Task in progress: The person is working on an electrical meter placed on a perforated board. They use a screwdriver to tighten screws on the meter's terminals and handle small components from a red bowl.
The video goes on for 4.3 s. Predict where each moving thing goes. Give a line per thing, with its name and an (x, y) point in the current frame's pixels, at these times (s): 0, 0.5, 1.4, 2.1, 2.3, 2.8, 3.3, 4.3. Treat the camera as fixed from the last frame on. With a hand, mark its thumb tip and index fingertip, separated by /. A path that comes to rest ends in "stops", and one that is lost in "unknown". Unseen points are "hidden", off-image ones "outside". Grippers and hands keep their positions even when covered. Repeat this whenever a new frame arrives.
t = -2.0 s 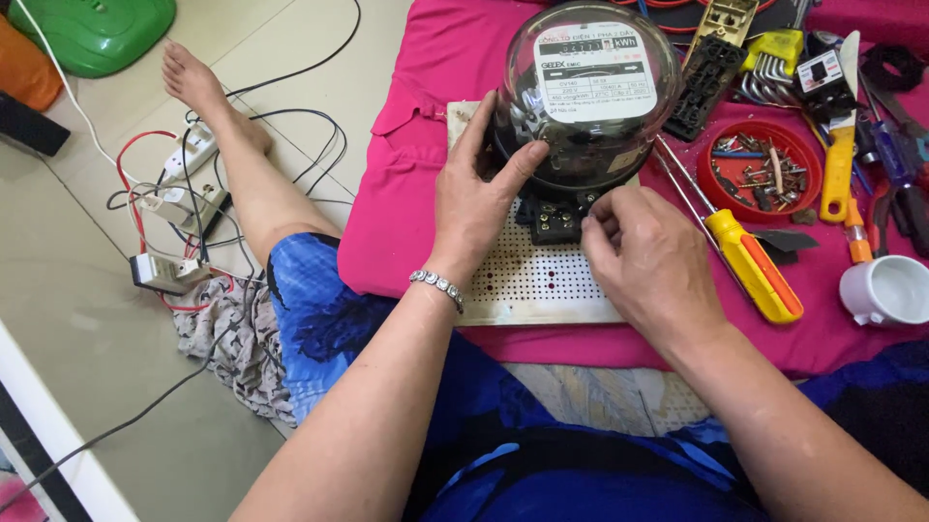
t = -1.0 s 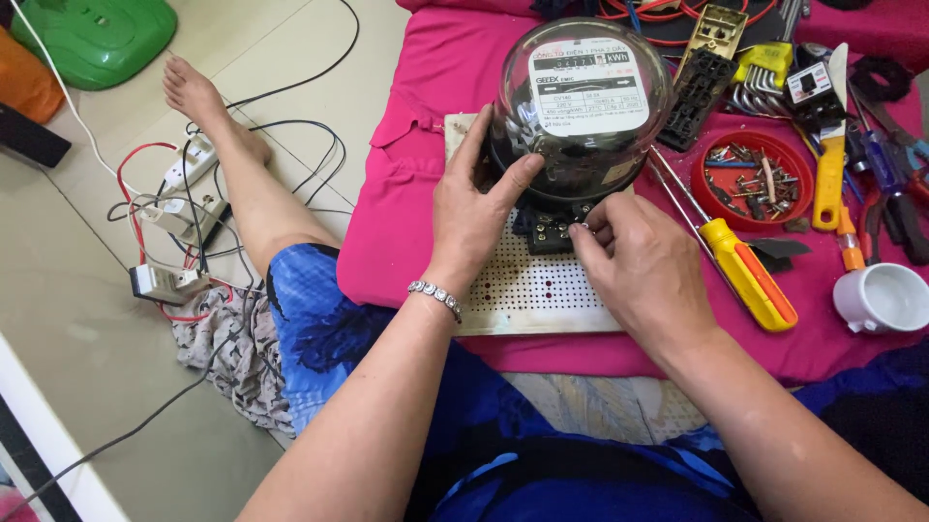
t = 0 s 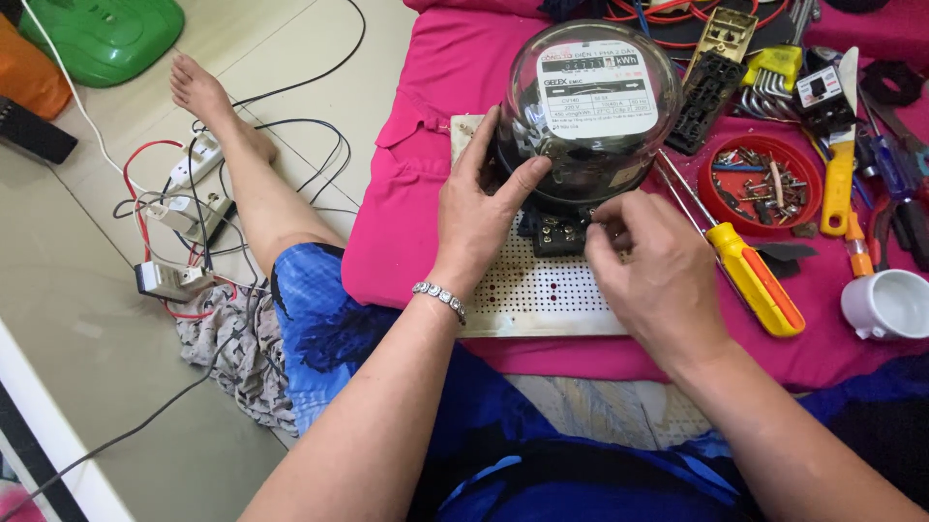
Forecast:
small silver screw: (592, 218) (587, 251) (586, 250) (586, 249) (588, 250) (587, 251) (599, 245) (631, 210)
left hand: (554, 164)/(500, 108) (545, 167)/(496, 111) (544, 167)/(495, 112) (545, 167)/(495, 111) (546, 168)/(496, 112) (544, 168)/(496, 112) (544, 167)/(496, 113) (537, 187)/(497, 138)
right hand: (594, 231)/(597, 220) (585, 267)/(604, 235) (584, 260)/(608, 235) (584, 263)/(611, 234) (586, 262)/(612, 235) (583, 260)/(610, 236) (601, 257)/(610, 227) (633, 223)/(632, 211)

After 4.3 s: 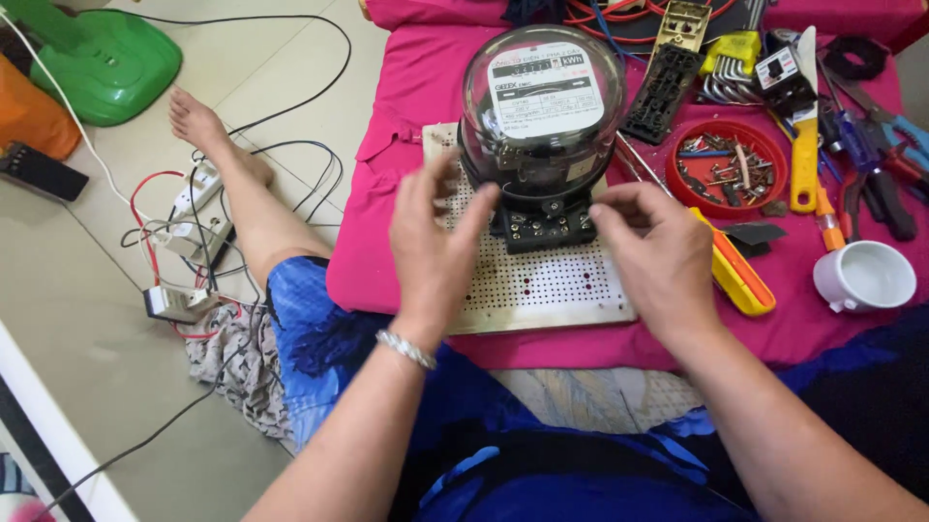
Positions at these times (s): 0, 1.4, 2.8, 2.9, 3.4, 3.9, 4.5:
small silver screw: (595, 204) (590, 208) (561, 224) (558, 227) (547, 232) (545, 224) (551, 215)
left hand: (498, 188)/(458, 145) (545, 255)/(545, 233) (544, 250)/(543, 231) (544, 252)/(543, 231) (547, 253)/(546, 230) (555, 243)/(549, 229) (552, 236)/(547, 229)
right hand: (597, 216)/(596, 205) (605, 210)/(601, 194) (568, 229)/(564, 214) (564, 231)/(561, 219) (555, 240)/(551, 228) (548, 231)/(554, 234) (553, 221)/(557, 225)

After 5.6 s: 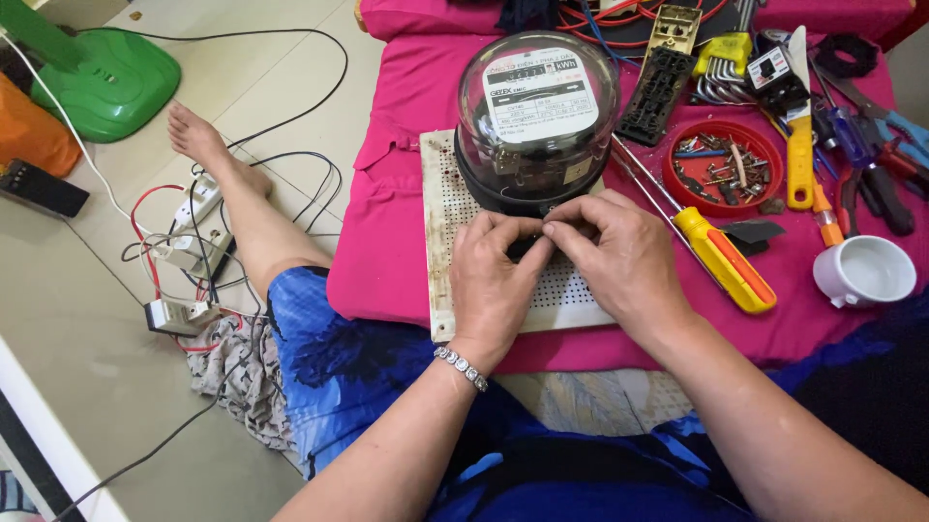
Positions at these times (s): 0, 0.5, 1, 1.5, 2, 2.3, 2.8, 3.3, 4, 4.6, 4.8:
red-handled screwdriver: (656, 210) (656, 210) (656, 210) (656, 210) (656, 210) (656, 210) (656, 210) (656, 210) (639, 201) (652, 113) (619, 95)
right hand: (548, 230)/(550, 225) (551, 232)/(562, 225) (546, 235)/(555, 224) (548, 232)/(557, 222) (546, 234)/(558, 223) (545, 236)/(562, 227) (540, 231)/(561, 229) (542, 230)/(559, 228) (650, 205)/(670, 205) (646, 140)/(640, 113) (606, 132)/(611, 101)

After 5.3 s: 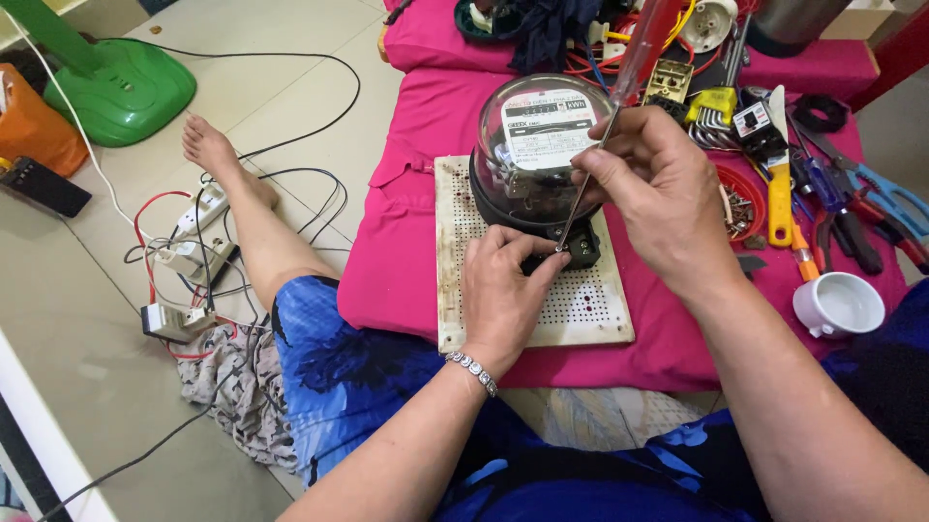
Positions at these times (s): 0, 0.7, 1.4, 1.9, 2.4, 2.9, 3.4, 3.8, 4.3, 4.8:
red-handled screwdriver: (615, 113) (606, 134) (610, 154) (611, 150) (627, 144) (600, 152) (622, 145) (591, 138) (604, 142) (616, 125)
right hand: (590, 160)/(591, 132) (579, 200)/(560, 179) (568, 195)/(583, 195) (581, 218)/(572, 204) (581, 211)/(582, 205) (574, 222)/(566, 212) (581, 207)/(585, 202) (568, 216)/(561, 208) (584, 216)/(550, 186) (580, 210)/(565, 164)

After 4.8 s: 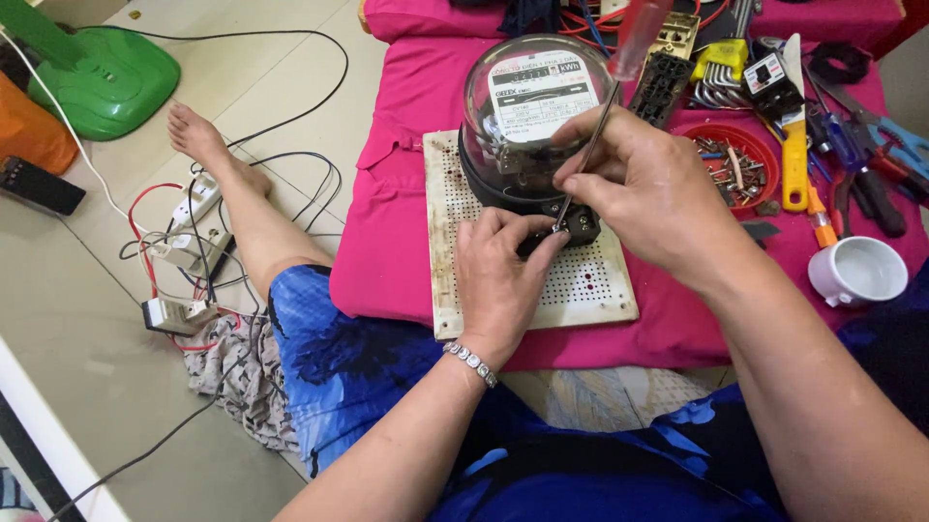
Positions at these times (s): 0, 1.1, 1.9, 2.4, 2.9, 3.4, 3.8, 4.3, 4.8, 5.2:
red-handled screwdriver: (613, 93) (672, 171) (617, 170) (617, 170) (617, 170) (634, 223) (681, 73) (654, 80) (641, 82) (619, 81)
right hand: (577, 189)/(559, 139) (660, 236)/(663, 231) (566, 221)/(573, 222) (559, 231)/(578, 235) (583, 197)/(612, 218) (653, 232)/(657, 224) (647, 132)/(654, 104) (622, 134)/(638, 101) (618, 138)/(624, 100) (604, 143)/(595, 102)

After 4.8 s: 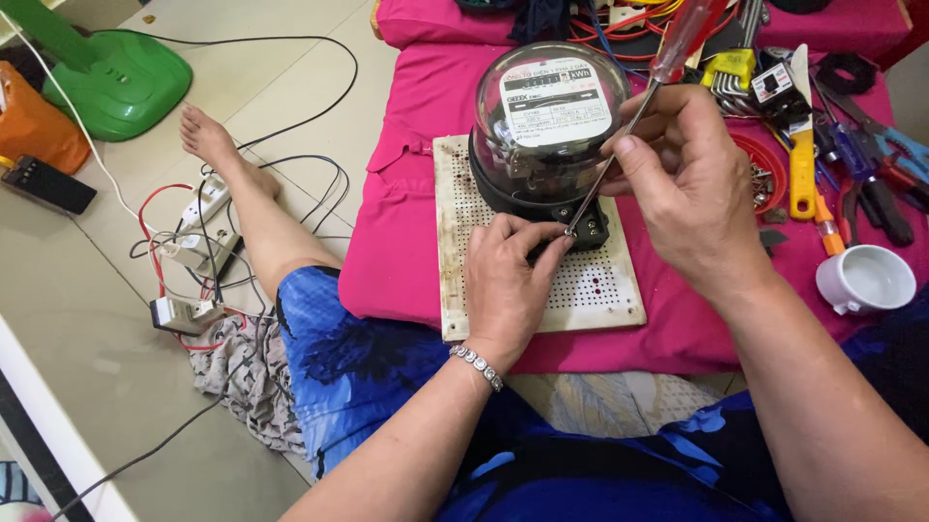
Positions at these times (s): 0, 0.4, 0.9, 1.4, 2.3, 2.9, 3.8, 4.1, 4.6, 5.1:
red-handled screwdriver: (650, 91) (628, 90) (597, 117) (608, 103) (619, 105) (611, 94) (713, 108) (675, 217) (649, 293) (649, 293)
small silver screw: (568, 231) (568, 233) (567, 231) (565, 236) (562, 235) (562, 236) (551, 229) (625, 227) (671, 222) hidden
left hand: (565, 243)/(561, 235) (566, 242)/(562, 234) (566, 241)/(560, 237) (568, 243)/(559, 236) (563, 245)/(554, 240) (565, 244)/(556, 242) (560, 235)/(555, 226) (618, 242)/(629, 211) (678, 247)/(679, 208) (685, 237)/(679, 215)
right hand: (626, 145)/(633, 108) (612, 150)/(604, 110) (575, 170)/(576, 150) (589, 161)/(566, 110) (579, 176)/(566, 134) (585, 176)/(572, 128) (666, 168)/(672, 147) (667, 259)/(664, 244) (674, 215)/(680, 246) (738, 208)/(734, 197)

